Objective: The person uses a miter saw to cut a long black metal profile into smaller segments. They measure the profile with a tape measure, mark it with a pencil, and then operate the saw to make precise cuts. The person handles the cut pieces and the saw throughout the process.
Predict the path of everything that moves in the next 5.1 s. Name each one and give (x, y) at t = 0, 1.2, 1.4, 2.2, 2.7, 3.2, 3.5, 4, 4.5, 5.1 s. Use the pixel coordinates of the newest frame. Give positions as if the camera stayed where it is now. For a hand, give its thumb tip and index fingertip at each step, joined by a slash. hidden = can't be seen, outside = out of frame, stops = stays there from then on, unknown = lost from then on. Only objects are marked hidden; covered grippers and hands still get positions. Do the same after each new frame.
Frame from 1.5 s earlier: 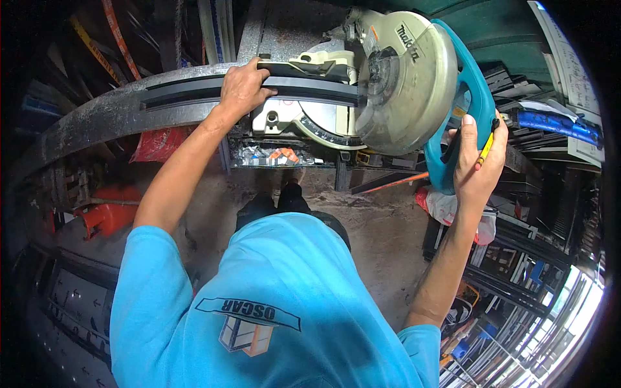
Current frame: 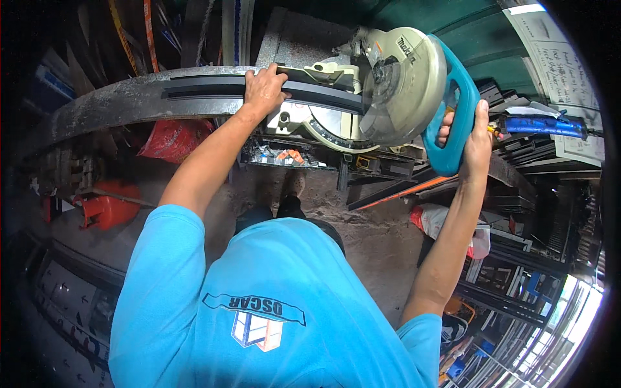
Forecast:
Makita miter saw with teal handle: (409, 89) (404, 98) (400, 100) (404, 112) (404, 111) (403, 110) (399, 108) (395, 108) (416, 98) (432, 76)
black metal profile with orange film: (266, 88) (266, 87) (262, 86) (260, 84) (259, 79) (256, 78) (257, 78) (256, 77) (259, 78) (266, 80)
yellow pencil: (493, 130) (475, 141) (466, 141) (434, 147) (427, 148) (425, 145) (422, 149) (413, 154) (470, 101) (443, 128)
left hand: (287, 94)/(283, 82) (284, 95)/(281, 79) (281, 95)/(278, 78) (275, 91)/(271, 73) (274, 89)/(270, 70) (274, 88)/(269, 69) (273, 88)/(270, 69) (274, 88)/(270, 70) (275, 88)/(271, 70) (279, 93)/(272, 78)
right hand: (487, 101)/(451, 115) (471, 113)/(441, 120) (468, 115)/(434, 123) (442, 126)/(419, 131) (434, 127)/(412, 129) (433, 126)/(412, 128) (431, 129)/(410, 130) (421, 134)/(401, 137) (471, 83)/(439, 96) (447, 115)/(448, 118)

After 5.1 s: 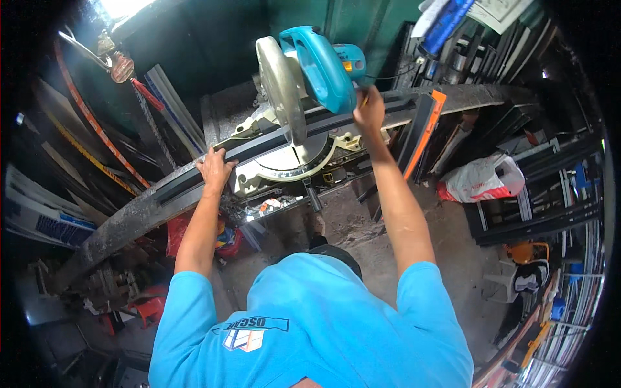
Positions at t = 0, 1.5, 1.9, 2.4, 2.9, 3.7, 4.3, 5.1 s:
Makita miter saw with teal handle: (299, 82) (299, 82) (288, 75) (286, 72) (281, 79) stops
black metal profile with orange film: (219, 160) (220, 171) (223, 174) (224, 165) (221, 163) (219, 156) stops
black metal profile length: (374, 107) (363, 100) (363, 100) (363, 100) (363, 100) hidden hidden hidden
yellow pencil: (364, 101) (387, 47) (315, 12) (303, 10) (286, 9) (253, 8) stops
left hand: (234, 164)/(223, 156) (226, 172)/(222, 161) (246, 167)/(236, 155) (235, 162)/(233, 151) (224, 155)/(225, 149) (234, 163)/(239, 139) (228, 163)/(233, 142) (229, 163)/(234, 141)
right hand: (357, 88)/(362, 89) (355, 29)/(351, 31) (287, 19)/(317, 19) (286, 16)/(307, 19) (272, 16)/(278, 18) (260, 14)/(275, 16) (262, 9)/(276, 12) (265, 6)/(279, 11)

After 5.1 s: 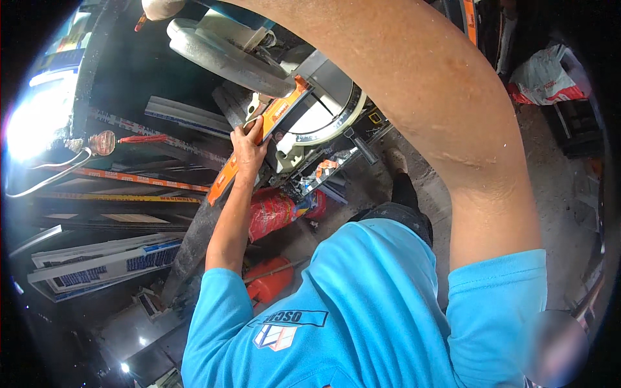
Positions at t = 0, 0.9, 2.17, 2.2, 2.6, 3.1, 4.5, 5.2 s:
right hand: (148, 9)/outside (155, 5)/outside outside outside outside outside outside outside

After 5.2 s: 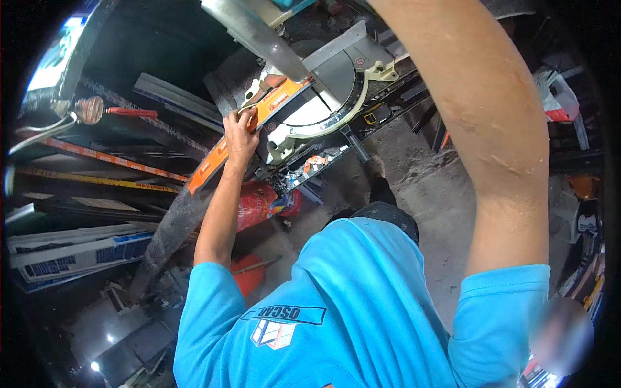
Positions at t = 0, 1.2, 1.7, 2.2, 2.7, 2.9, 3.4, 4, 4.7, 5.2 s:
Makita miter saw with teal handle: (267, 29) (288, 13) (292, 40) (291, 46) (290, 47) (291, 46) (290, 47) stops
yellow pencil: hidden hidden outside outside outside outside outside outside outside (379, 5)
left hand: (256, 128)/(254, 108) (267, 121)/(264, 101) stops
right hand: outside outside outside/(333, 5) outside/(340, 14) outside/(341, 16) outside/(341, 16) outside/(340, 17) outside/(342, 19) outside/(344, 22) outside/(343, 26)

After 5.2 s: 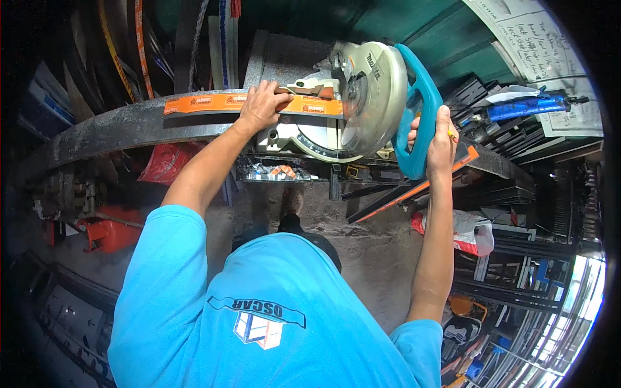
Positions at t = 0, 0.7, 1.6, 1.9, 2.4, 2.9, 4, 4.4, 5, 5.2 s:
Makita miter saw with teal handle: (378, 98) (392, 84) (387, 83) (384, 80) (388, 76) (395, 82) (385, 70) (384, 69) (380, 67) (380, 66)
black metal profile with orange film: (255, 102) (253, 102) (231, 111) (240, 105) (254, 103) (264, 100) (259, 96) stops
yellow pencil: (452, 134) (472, 70) (469, 66) (469, 66) (475, 62) hidden hidden hidden hidden hidden
left hand: (276, 111)/(290, 96) (267, 112)/(282, 95) (195, 100)/(196, 97) (211, 108)/(215, 110) (249, 111)/(266, 97) (257, 109)/(279, 92) (244, 107)/(265, 89) stops
right hand: (447, 107)/(420, 120) (458, 52)/(433, 73) (455, 48)/(431, 66) (455, 47)/(431, 65) (456, 42)/(433, 66) (460, 29)/(439, 47) (453, 21)/(432, 32) (445, 17)/(426, 28) (434, 12)/(419, 22) (430, 12)/(417, 21)

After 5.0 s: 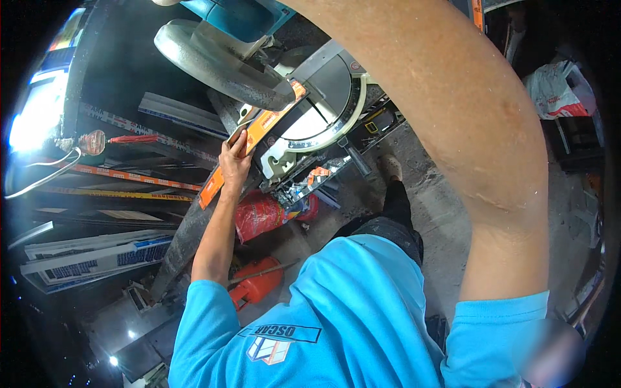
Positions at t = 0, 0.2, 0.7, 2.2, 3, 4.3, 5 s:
Makita miter saw with teal handle: (231, 53) (232, 51) (232, 52) (248, 34) (253, 48) (254, 49) (258, 52)
left hand: (251, 150)/(244, 130) (250, 149)/(244, 129) (247, 151)/(244, 129) (260, 144)/(255, 122) (253, 146)/(250, 124) stops
right hand: outside/(180, 3) outside/(182, 2) (162, 0)/(181, 2) outside outside outside (190, 4)/outside

